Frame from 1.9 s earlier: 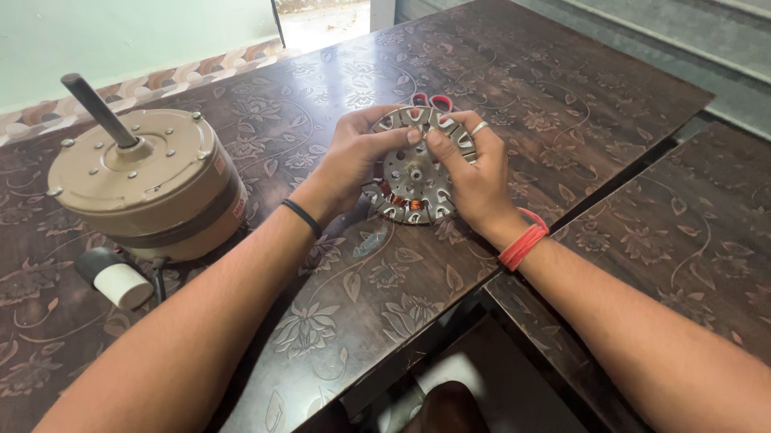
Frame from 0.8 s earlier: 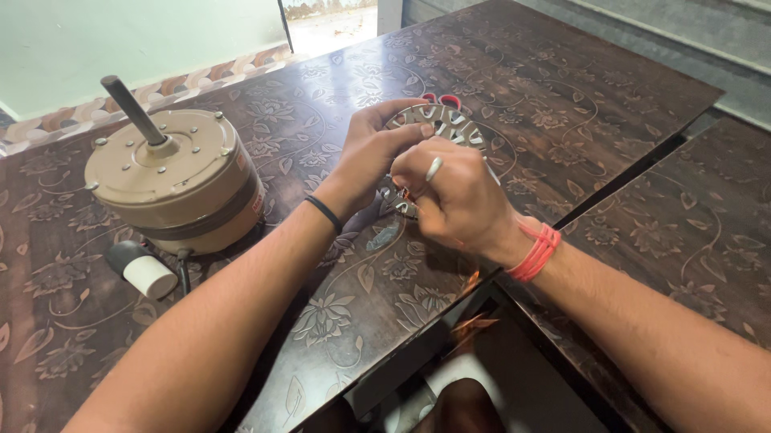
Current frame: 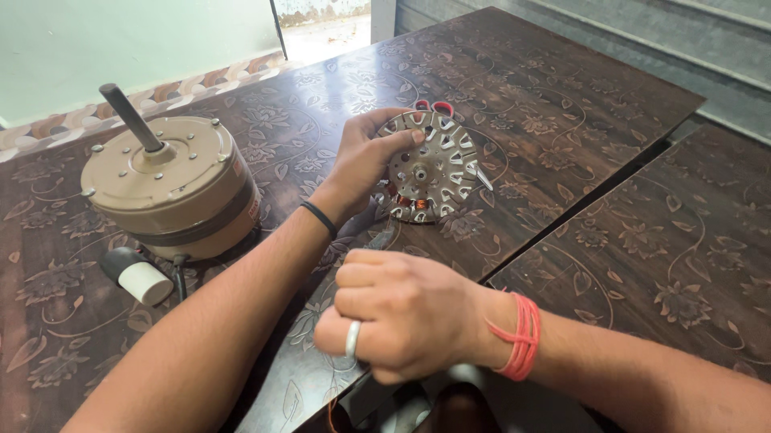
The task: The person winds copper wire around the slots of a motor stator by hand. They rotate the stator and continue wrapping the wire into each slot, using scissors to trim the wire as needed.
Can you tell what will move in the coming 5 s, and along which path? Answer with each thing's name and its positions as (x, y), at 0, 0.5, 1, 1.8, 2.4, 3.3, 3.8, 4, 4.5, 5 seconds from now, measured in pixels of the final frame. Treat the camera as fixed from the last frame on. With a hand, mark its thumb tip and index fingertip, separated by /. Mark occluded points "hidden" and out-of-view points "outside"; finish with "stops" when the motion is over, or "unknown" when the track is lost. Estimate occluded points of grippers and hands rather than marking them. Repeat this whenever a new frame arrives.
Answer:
red-handled scissors: (436, 111) (436, 111) (436, 111) (471, 90) (461, 101) (456, 98) (447, 95) (449, 93) (453, 87) (445, 90)
thin copper wire: (331, 407) hidden hidden (396, 235) stops
left hand: (419, 135)/(420, 119) (414, 137)/(420, 125) (412, 138)/(413, 136) (402, 132)/(406, 133) (405, 135)/(411, 130) (411, 135)/(416, 133) (410, 136)/(415, 130) (411, 133)/(413, 131) (417, 140)/(422, 132) (417, 142)/(423, 134)
right hand: (359, 352)/(356, 337) (458, 131)/(455, 99) (474, 161)/(478, 147) (463, 127)/(458, 124) (436, 118)/(420, 122) (433, 115)/(428, 114) (428, 113)/(416, 122) stops

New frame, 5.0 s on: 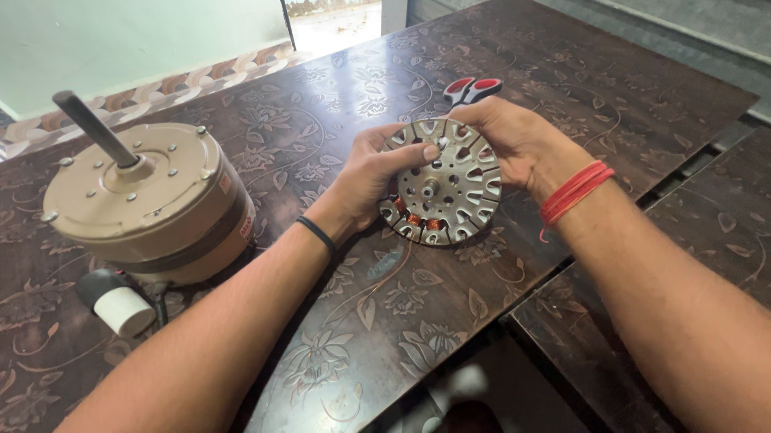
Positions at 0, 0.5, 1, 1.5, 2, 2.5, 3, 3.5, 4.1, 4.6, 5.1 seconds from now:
round slotted metal motor stator: (438, 182) (441, 183) (443, 186) (441, 186) (445, 178) (440, 189) (445, 190) (448, 190) (453, 188) (456, 190) (459, 192)
red-handled scissors: (467, 94) (485, 90) (505, 102) (497, 129) (488, 152) (488, 152) (488, 152) hidden hidden hidden hidden
thin copper wire: (405, 259) (405, 259) (405, 259) (405, 259) (404, 259) (440, 198) (483, 112) (478, 122) (470, 115) (460, 116) (463, 142)
left hand: (431, 153)/(438, 142) (437, 153)/(441, 148) (442, 154)/(444, 153) (439, 153)/(443, 148) (441, 154)/(448, 148) (441, 153)/(446, 151) (445, 155)/(444, 156) (449, 160)/(449, 156) (452, 160)/(432, 125) (462, 165)/(444, 116) (466, 165)/(455, 122)
right hand: (448, 120)/(432, 128) (461, 122)/(451, 123) (508, 162)/(503, 167) (518, 163)/(518, 156) (451, 244)/(430, 238) (459, 203)/(439, 191) (498, 97)/(493, 91) (489, 118)/(493, 110) (473, 100)/(474, 90) (481, 106)/(471, 96) (468, 136)/(471, 123)

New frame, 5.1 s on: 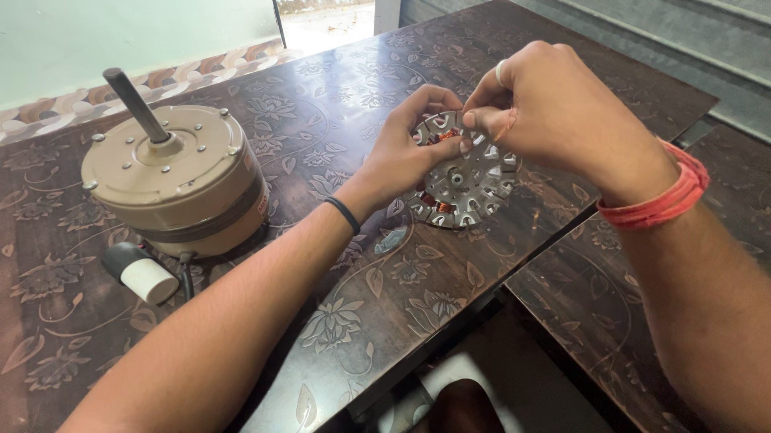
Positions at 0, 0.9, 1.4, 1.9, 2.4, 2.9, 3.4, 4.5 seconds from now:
thin copper wire: (464, 126) (460, 131) (465, 159) (464, 140) (464, 128) (462, 141) (449, 148) (445, 173)
left hand: (468, 146)/(458, 108) (472, 140)/(459, 111) (452, 144)/(455, 127) (459, 150)/(453, 138) (458, 123)/(414, 141) (447, 149)/(423, 149) (438, 159)/(426, 169) (426, 188)/(415, 188)
right hand: (472, 118)/(473, 107) (469, 121)/(476, 112) (471, 158)/(466, 147) (480, 141)/(473, 115) (472, 133)/(464, 133) (480, 138)/(465, 133) (465, 152)/(461, 145) (467, 138)/(468, 140)

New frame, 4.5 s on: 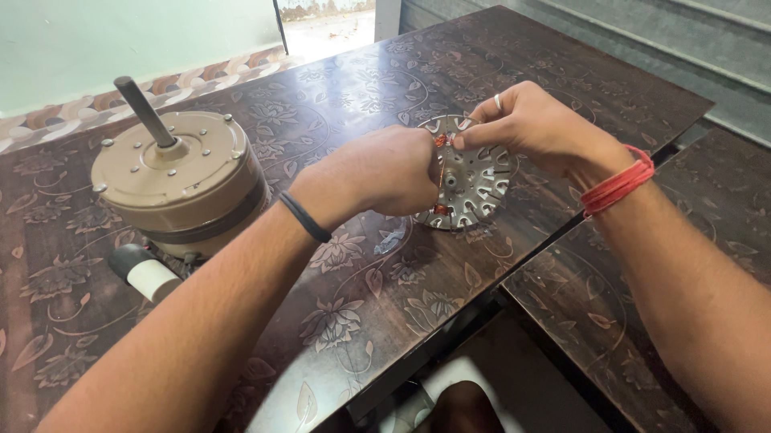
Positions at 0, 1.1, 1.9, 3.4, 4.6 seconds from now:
thin copper wire: (441, 176) (435, 186) (460, 243) hidden (439, 187)
left hand: (422, 190)/(412, 189) (430, 173)/(437, 196) (464, 265)/(486, 268) unknown
right hand: (462, 142)/(464, 144) (457, 136)/(453, 135) (448, 141)/(447, 141) stops

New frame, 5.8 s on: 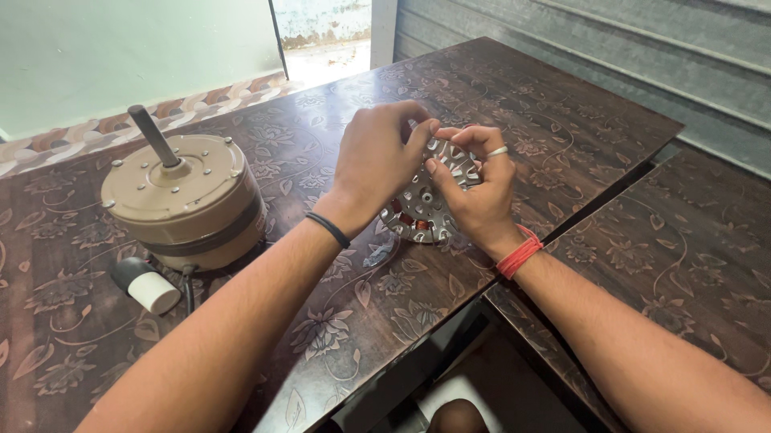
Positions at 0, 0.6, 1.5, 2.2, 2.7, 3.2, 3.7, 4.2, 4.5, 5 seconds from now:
thin copper wire: (434, 132) (431, 133) (424, 145) (425, 149) (420, 155) (400, 239) (405, 222) (413, 209) (414, 209) (406, 224)
left hand: (431, 123)/(427, 125) (417, 135)/(429, 113) (415, 147)/(407, 147) (414, 151)/(412, 152) (410, 149)/(405, 147) (414, 171)/(401, 175) (411, 176)/(397, 198) (406, 189)/(392, 198) (409, 200)/(394, 207) (410, 208)/(405, 218)
right hand: (432, 163)/(452, 141) (434, 162)/(444, 132) (428, 159)/(437, 138) (440, 159)/(430, 150) (431, 161)/(428, 157) (435, 165)/(429, 163) (433, 166)/(432, 162) (431, 165)/(428, 161) stops

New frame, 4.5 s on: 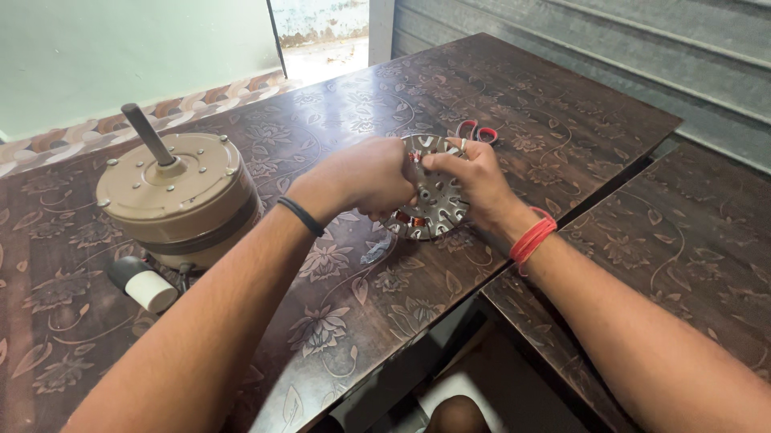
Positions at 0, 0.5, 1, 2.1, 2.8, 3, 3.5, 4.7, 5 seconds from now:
thin copper wire: (410, 204) (403, 220) (402, 222) (389, 254) (389, 254) (389, 254) (389, 254) hidden hidden
left hand: (405, 196)/(390, 203) (406, 204)/(401, 214) (393, 209)/(403, 220) (415, 164)/(416, 134) (414, 164)/(414, 146) (416, 161)/(417, 141) (415, 167)/(407, 129) (415, 209)/(403, 197) (409, 213)/(395, 210)

